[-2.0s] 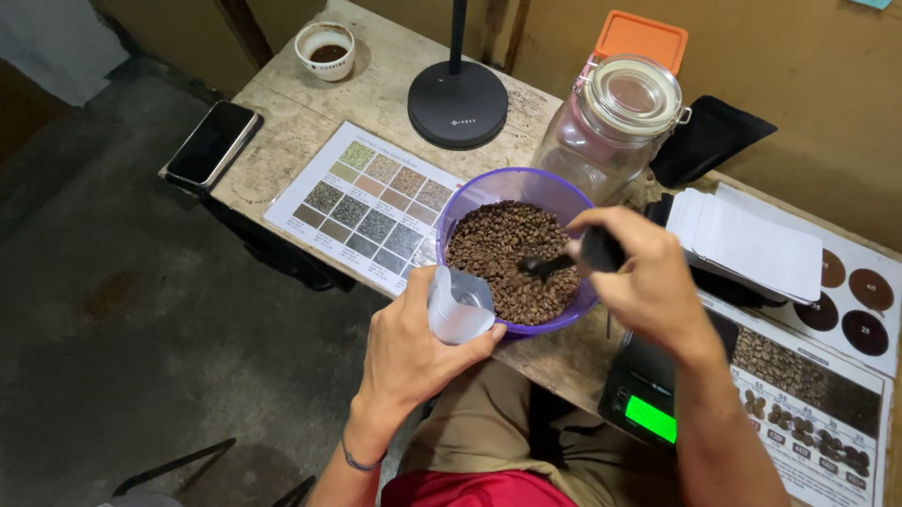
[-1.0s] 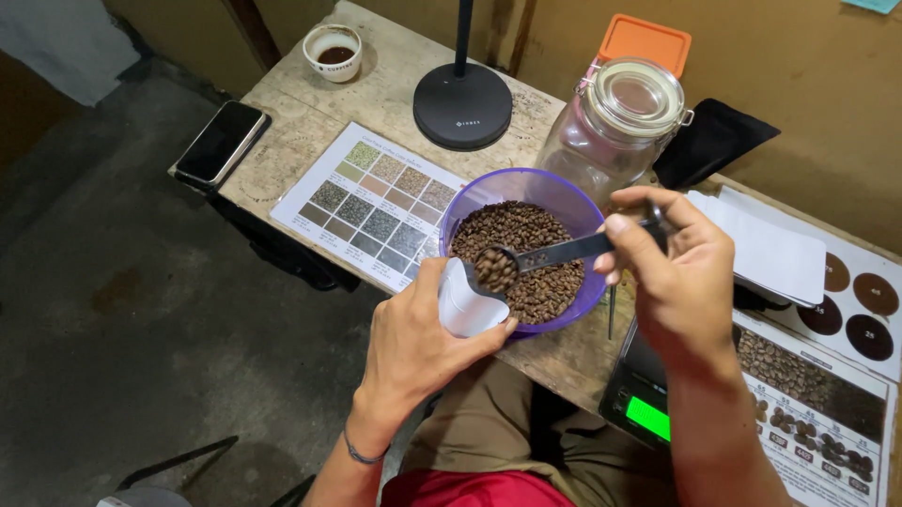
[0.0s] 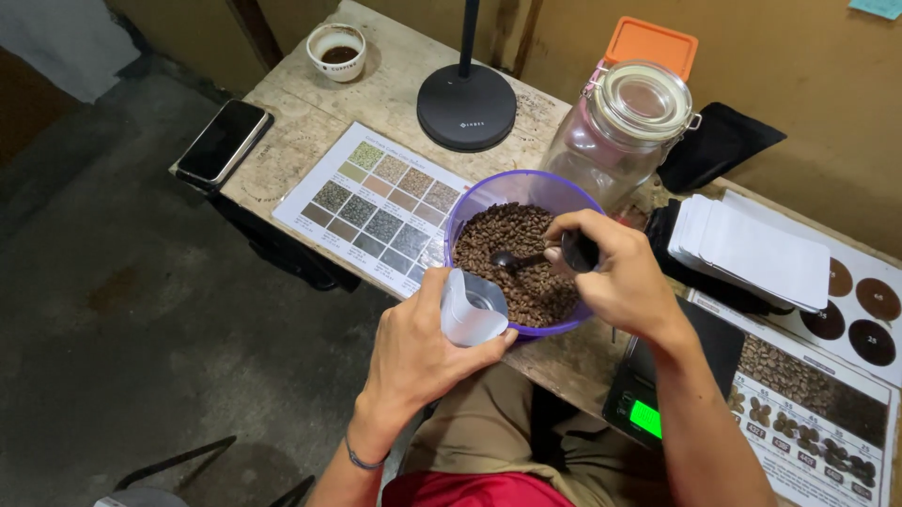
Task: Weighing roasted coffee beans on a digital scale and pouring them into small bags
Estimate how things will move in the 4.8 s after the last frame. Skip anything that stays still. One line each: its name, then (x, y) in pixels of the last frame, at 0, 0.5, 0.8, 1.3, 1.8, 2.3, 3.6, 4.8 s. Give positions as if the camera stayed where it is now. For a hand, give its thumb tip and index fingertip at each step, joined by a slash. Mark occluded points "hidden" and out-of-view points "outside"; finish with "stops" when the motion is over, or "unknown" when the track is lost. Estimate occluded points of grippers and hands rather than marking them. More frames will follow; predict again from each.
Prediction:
small white pouch: (472, 308) (479, 309) (481, 308) (475, 311) (478, 310) (475, 305) (488, 322) (481, 309)
black coffee scoop: (544, 256) (580, 240) (595, 242) (549, 329) (568, 253) (586, 237) (552, 263) (588, 237)
left hand: (508, 341)/(455, 282) (514, 339)/(462, 286) (521, 331)/(455, 289) (518, 335)/(461, 287) (511, 332)/(463, 284) (511, 332)/(459, 282) (524, 346)/(473, 301) (519, 339)/(455, 288)
right hand: (556, 257)/(547, 233) (617, 215)/(621, 204) (648, 219)/(654, 204) (617, 384)/(591, 376) (576, 240)/(579, 226) (624, 215)/(630, 204) (570, 251)/(567, 229) (635, 230)/(640, 203)

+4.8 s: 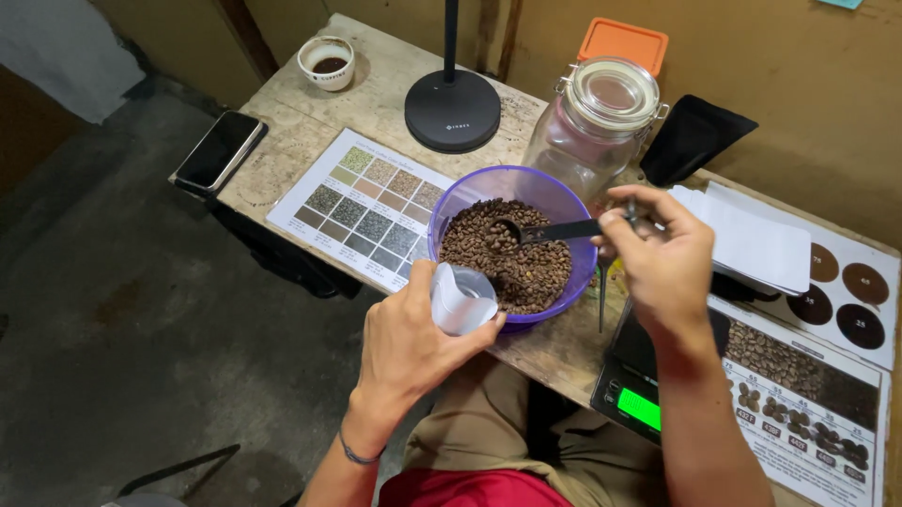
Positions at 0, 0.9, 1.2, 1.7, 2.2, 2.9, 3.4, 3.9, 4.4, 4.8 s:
small white pouch: (462, 300) (461, 303) (467, 307) (547, 322) (695, 316) (721, 320) (709, 316) (709, 316) (728, 313) (619, 329)
black coffee scoop: (567, 230) (545, 240) (534, 253) (540, 239) stops
left hand: (496, 326)/(435, 280) (495, 323)/(443, 287) (501, 326)/(451, 287) (599, 349)/(532, 298) (677, 321)/(679, 292) (683, 312)/(691, 310) (639, 309)/(640, 307) (633, 306)/(638, 300) (778, 361)/(739, 267) (678, 368)/(633, 303)
right hand: (607, 219)/(610, 192) (565, 256)/(551, 214) (551, 233)/(556, 203) (590, 366)/(593, 347) (727, 334)/(726, 329) (747, 338)/(751, 332) (756, 354)/(751, 362) (758, 360)/(748, 367) (764, 339)/(775, 336) (667, 365)/(665, 352)

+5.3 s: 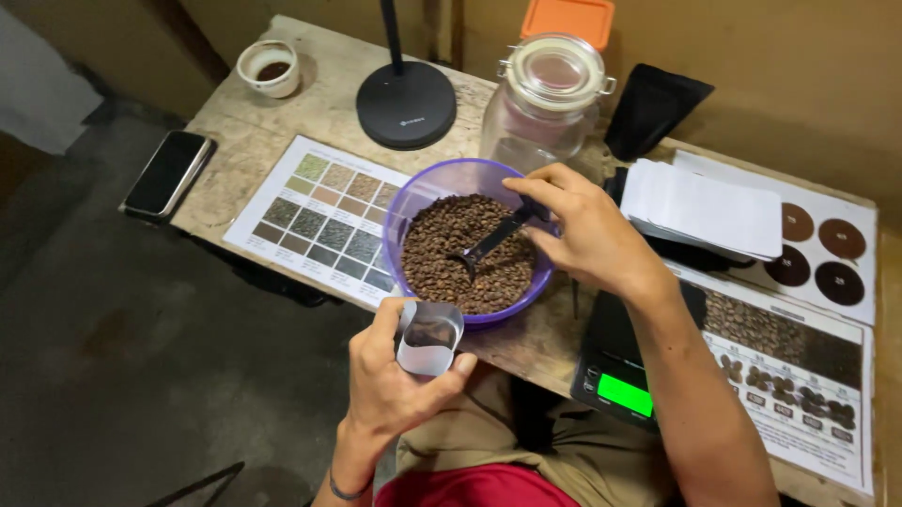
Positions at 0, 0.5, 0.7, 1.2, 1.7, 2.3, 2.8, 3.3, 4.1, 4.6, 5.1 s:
small white pouch: (428, 338) (414, 325) (419, 324) (416, 316) (423, 310) (423, 312) (423, 311) (423, 312) (431, 328) (491, 322) (637, 292)
black coffee scoop: (500, 232) (504, 246) (505, 248) (515, 239) (526, 229) (495, 281) (494, 279) (495, 279) (499, 263) (511, 244) (511, 244)
left hand: (471, 356)/(429, 323) (453, 339)/(402, 321) (458, 337)/(409, 316) (457, 326)/(395, 315) (465, 322)/(396, 306) (464, 322)/(397, 301) (465, 321)/(399, 302) (467, 321)/(397, 307) (471, 339)/(414, 318) (533, 338)/(478, 302) (667, 325)/(617, 254)
right hand: (527, 231)/(505, 183) (515, 252)/(491, 199) (522, 257)/(503, 225) (533, 245)/(522, 242) (548, 238)/(558, 226) (525, 296)/(530, 282) (526, 292)/(532, 279) (528, 293)/(533, 282) (507, 260)/(517, 259) (566, 278)/(574, 296) (661, 313)/(660, 306)

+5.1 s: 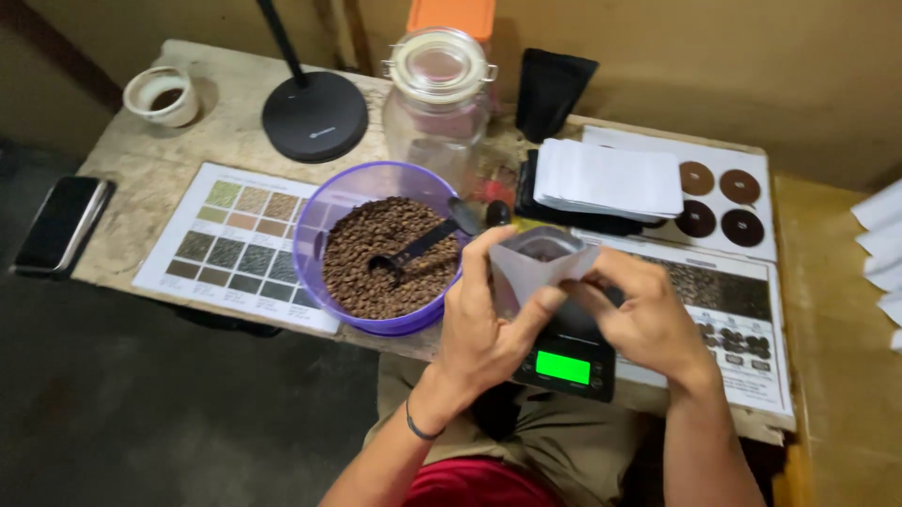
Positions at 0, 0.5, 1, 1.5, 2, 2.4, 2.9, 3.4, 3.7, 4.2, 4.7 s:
small white pouch: (540, 268) (604, 255) (599, 256) (599, 256) (599, 256) (574, 266) (425, 345) (335, 336) (337, 329) (338, 322) (339, 322)
black coffee scoop: (426, 241) (426, 241) (426, 241) (426, 241) (426, 241) (426, 241) (426, 241) (415, 248) (419, 239) (400, 267) (402, 272)
left hand: (556, 294)/(506, 234) (565, 258)/(569, 256) (531, 262)/(536, 259) (522, 267)/(520, 266) (527, 267)/(533, 246) (610, 304)/(553, 221) (469, 370)/(405, 317) (373, 349)/(307, 318) (377, 342)/(302, 313) (375, 331)/(302, 307) (376, 330)/(303, 306)
right hand: (564, 284)/(560, 277) (629, 267)/(626, 264) (631, 282)/(631, 279) (643, 286)/(640, 317) (644, 287)/(643, 271) (597, 283)/(603, 293) (476, 325)/(473, 312) (423, 252)/(414, 224) (433, 241)/(427, 228) (423, 277)/(420, 252) (422, 278)/(416, 256)

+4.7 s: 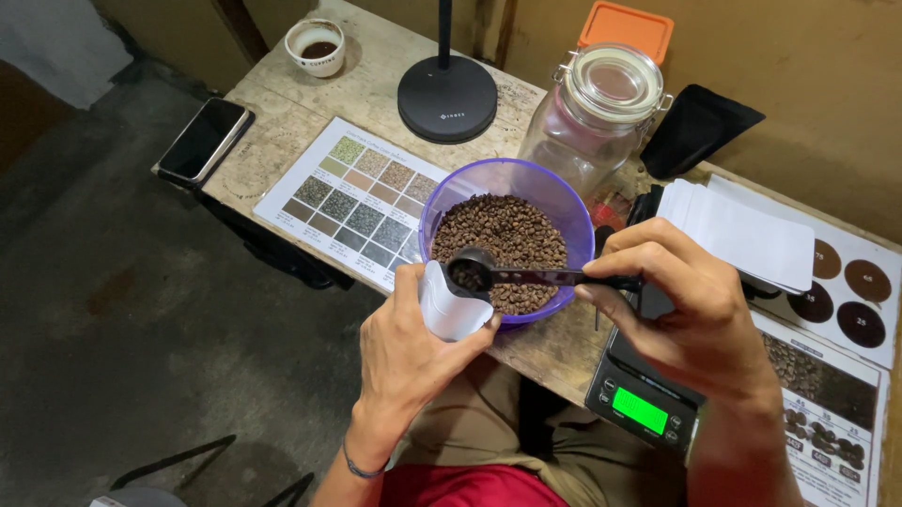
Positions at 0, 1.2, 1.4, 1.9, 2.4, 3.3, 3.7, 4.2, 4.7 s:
small white pouch: (452, 304) (474, 328) (500, 338) (607, 316) (718, 313) (701, 311) (701, 311) (724, 316) (721, 336)
black coffee scoop: (543, 276) (535, 255) (545, 237) stops
left hand: (493, 323)/(428, 280) (516, 351)/(456, 303) (547, 364)/(482, 316) (668, 347)/(594, 303) (687, 311)/(688, 309) (623, 303)/(623, 297) (617, 301)/(624, 294) (691, 316)/(695, 275) (769, 332)/(761, 315)
right hand: (581, 291)/(587, 269) (543, 247)/(555, 231) (567, 228)/(589, 216) (634, 373)/(644, 359) (748, 338)/(746, 328) (746, 352)/(736, 375) (741, 354)/(731, 378) (770, 351)/(776, 331) (767, 330)/(778, 333)

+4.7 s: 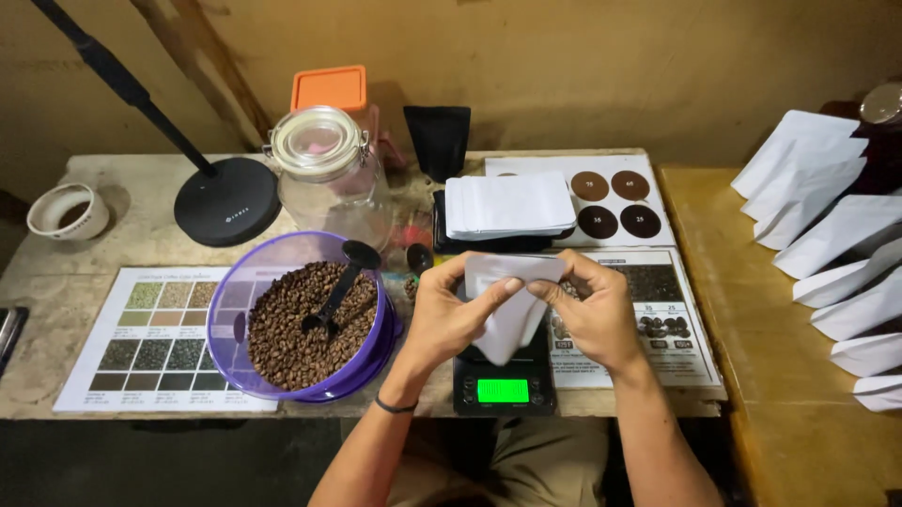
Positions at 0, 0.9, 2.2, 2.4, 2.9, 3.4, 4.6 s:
small white pouch: (509, 303) (516, 337) (539, 320) (553, 317) (623, 308) (714, 256) (719, 158)
left hand: (522, 286)/(511, 275) (516, 307)/(517, 303) (517, 302)/(514, 311) (527, 293)/(523, 302) (585, 278)/(597, 287) (696, 262)/(662, 269) (700, 160)/(690, 165)
right hand: (528, 283)/(536, 281) (534, 300)/(542, 313) (567, 313)/(576, 321) (589, 300)/(593, 312) (674, 292)/(672, 304) (799, 246)/(787, 247) (694, 217)/(717, 195)

